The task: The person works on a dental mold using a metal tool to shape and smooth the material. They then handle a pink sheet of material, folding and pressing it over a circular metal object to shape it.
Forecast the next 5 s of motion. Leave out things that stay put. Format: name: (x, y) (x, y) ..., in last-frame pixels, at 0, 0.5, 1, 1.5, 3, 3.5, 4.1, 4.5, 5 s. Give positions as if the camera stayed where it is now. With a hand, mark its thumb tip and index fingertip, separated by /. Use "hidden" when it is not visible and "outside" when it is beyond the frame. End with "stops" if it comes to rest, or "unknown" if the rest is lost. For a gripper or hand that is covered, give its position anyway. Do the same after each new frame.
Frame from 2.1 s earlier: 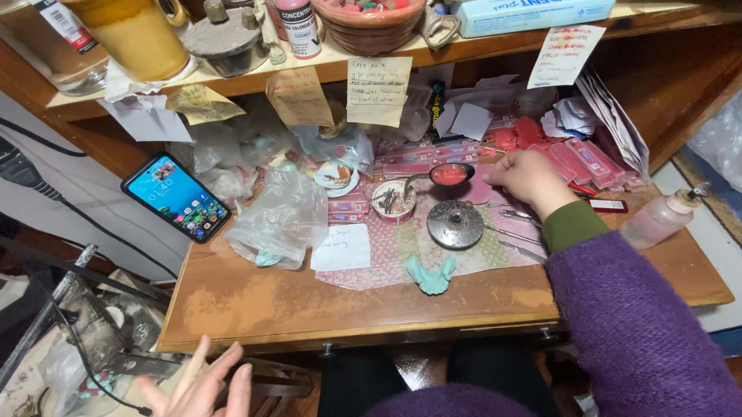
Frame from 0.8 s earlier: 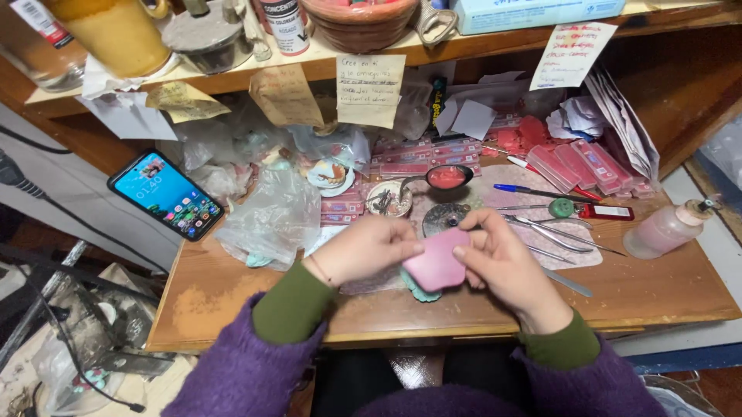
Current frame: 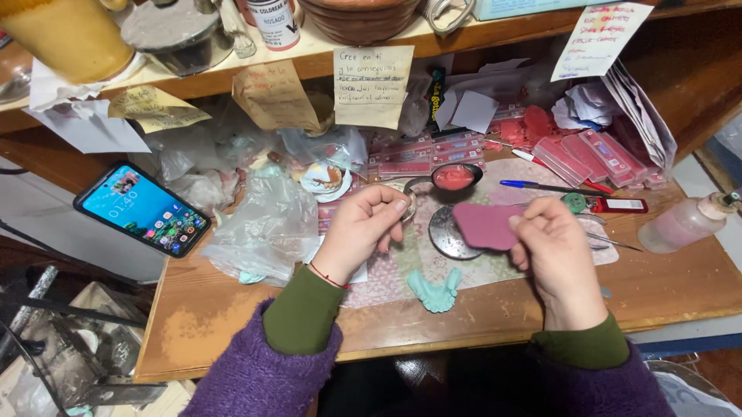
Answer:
pink wax sheet: (488, 226) (476, 234) (482, 228) (476, 232) (491, 219) (456, 246) (441, 245) (461, 254) (467, 253)
left hand: (401, 204)/(409, 206) (415, 218)/(416, 225) (414, 215)/(418, 231) (410, 216)/(405, 234) (372, 189)/(375, 239) (423, 221)/(417, 248) (420, 233)/(417, 247) (436, 245)/(430, 259) (440, 249)/(437, 253)
right hand: (509, 222)/(519, 220) (504, 224)/(515, 221) (510, 218)/(523, 220) (506, 225)/(518, 221) (515, 216)/(526, 216) (487, 233)/(500, 232) (488, 235)/(496, 232) (479, 248)/(496, 221) (528, 219)/(518, 215)

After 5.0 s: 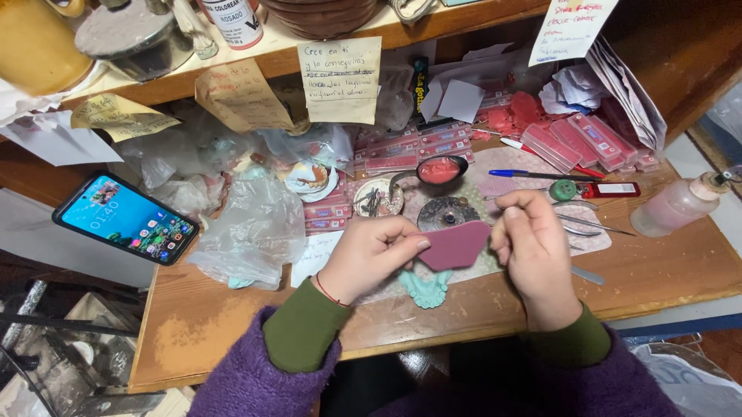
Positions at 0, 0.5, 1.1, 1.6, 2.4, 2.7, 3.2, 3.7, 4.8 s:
pink wax sheet: (453, 246) (469, 208) (456, 221) (449, 223) (429, 216) (445, 228) (454, 245) (469, 219) (454, 245)
left hand: (425, 244)/(424, 247) (426, 238)/(430, 223) (418, 230)/(417, 205) (417, 227)/(410, 230) (404, 222)/(404, 240) (417, 237)/(416, 252) (423, 235)/(428, 219) (420, 236)/(421, 212) (420, 227)/(414, 245)
right hand: (515, 207)/(505, 203) (493, 216)/(499, 206) (490, 221)/(499, 214) (476, 230)/(486, 223) (494, 210)/(502, 216) (493, 212)/(497, 219) (480, 231)/(484, 217) (495, 216)/(506, 210) (485, 227)/(497, 220)

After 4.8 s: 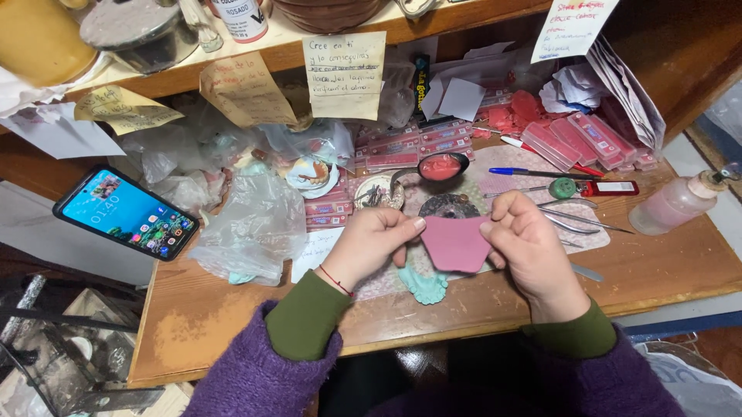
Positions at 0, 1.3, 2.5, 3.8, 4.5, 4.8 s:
pink wax sheet: (456, 243) (453, 225) (473, 204) (450, 222) (460, 212) (467, 206)
left hand: (421, 224)/(416, 243) (421, 239)/(416, 230) (415, 227)/(409, 210) (395, 211)/(395, 235) (367, 185)/(378, 234) (351, 176)/(386, 231)
right hand: (486, 225)/(498, 218) (504, 213)/(490, 214) (499, 210)/(507, 209) (479, 231)/(490, 224) (489, 215)/(501, 213) (492, 214)/(502, 213)

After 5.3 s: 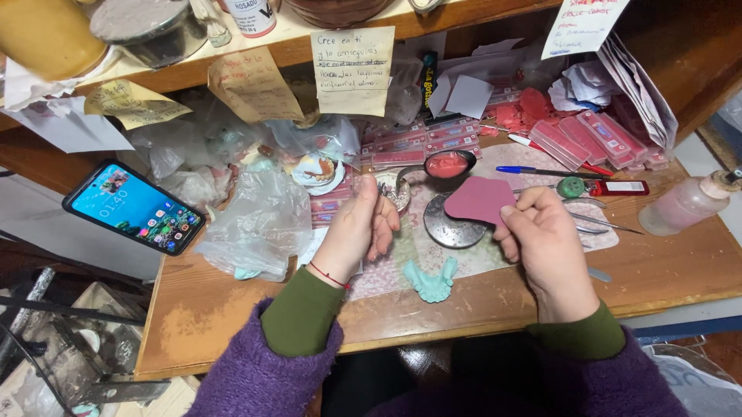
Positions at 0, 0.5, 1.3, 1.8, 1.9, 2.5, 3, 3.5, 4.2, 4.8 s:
pink wax sheet: (480, 200) (453, 221) (435, 216) (457, 232) (456, 231) (466, 227) (454, 234) (470, 217) (425, 222) (436, 238)
left hand: (366, 177)/(392, 229) (424, 220)/(414, 245) (412, 215)/(412, 233) (412, 235)/(416, 222) (408, 236)/(417, 217) (409, 232)/(415, 208) (396, 215)/(401, 187) (397, 213)/(398, 186) (401, 215)/(404, 232) (411, 224)/(414, 245)
right hand: (506, 208)/(515, 207) (486, 223)/(495, 221) (503, 213)/(507, 221) (508, 215)/(495, 218) (500, 220)/(498, 221) (497, 216)/(510, 208) (480, 228)/(493, 223) (493, 216)/(506, 212) (483, 225)/(494, 222) (486, 222)/(499, 222)

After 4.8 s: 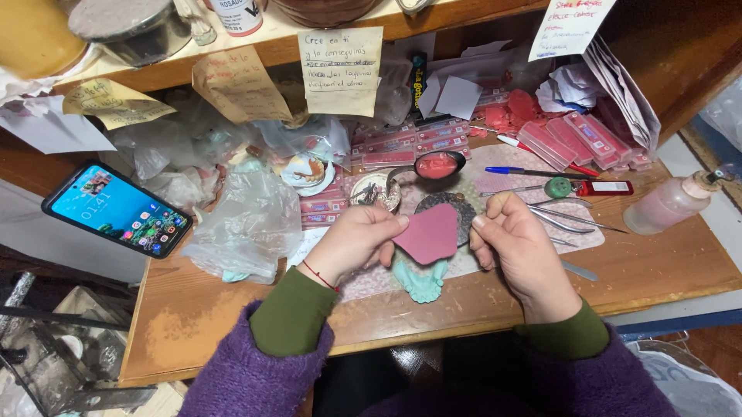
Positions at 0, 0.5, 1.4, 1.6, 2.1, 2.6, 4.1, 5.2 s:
pink wax sheet: (428, 234) (430, 215) (458, 212) (459, 210) (445, 222) (449, 211) (432, 213) (455, 223)
left hand: (403, 220)/(406, 241) (399, 220)/(403, 224) (406, 223)/(408, 194) (403, 222)/(405, 192) (394, 213)/(395, 188) (396, 215)/(395, 202) (408, 223)/(410, 239) (402, 218)/(403, 192)
right hand: (477, 218)/(489, 218) (488, 213)/(488, 213) (486, 220)/(496, 217) (495, 211)/(507, 210) (479, 225)/(488, 221) (480, 219)/(490, 217) (489, 208)/(493, 215) (483, 219)/(495, 211)

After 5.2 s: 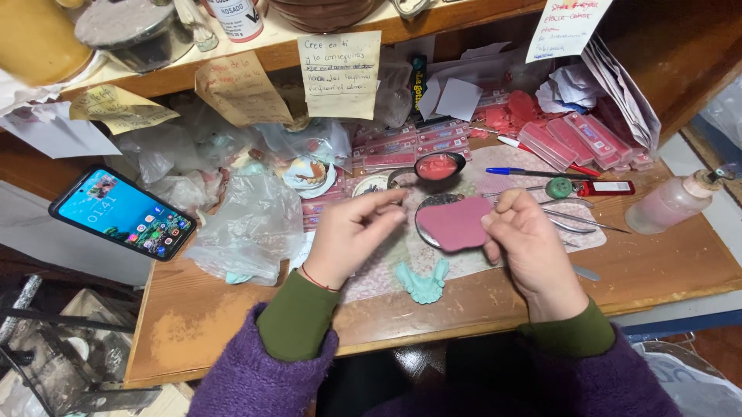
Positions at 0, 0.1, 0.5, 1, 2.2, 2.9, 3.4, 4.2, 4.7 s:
pink wax sheet: (456, 224) (475, 208) (462, 218) (443, 237) (449, 227) (437, 232) (426, 230) (438, 220) (461, 209)
left hand: (401, 219)/(403, 193) (385, 208)/(393, 189) (359, 183)/(371, 189) (358, 187)/(364, 202) (298, 171)/(362, 188) (411, 226)/(413, 248) (402, 222)/(407, 241) (409, 230)/(413, 214) (410, 229)/(410, 206)
right hand: (483, 219)/(495, 211) (499, 207)/(511, 204) (488, 218)/(499, 212) (474, 230)/(488, 225) (482, 218)/(495, 212) (469, 227)/(479, 222) (482, 215)/(491, 218) (491, 210)/(482, 210) (497, 209)/(508, 204)

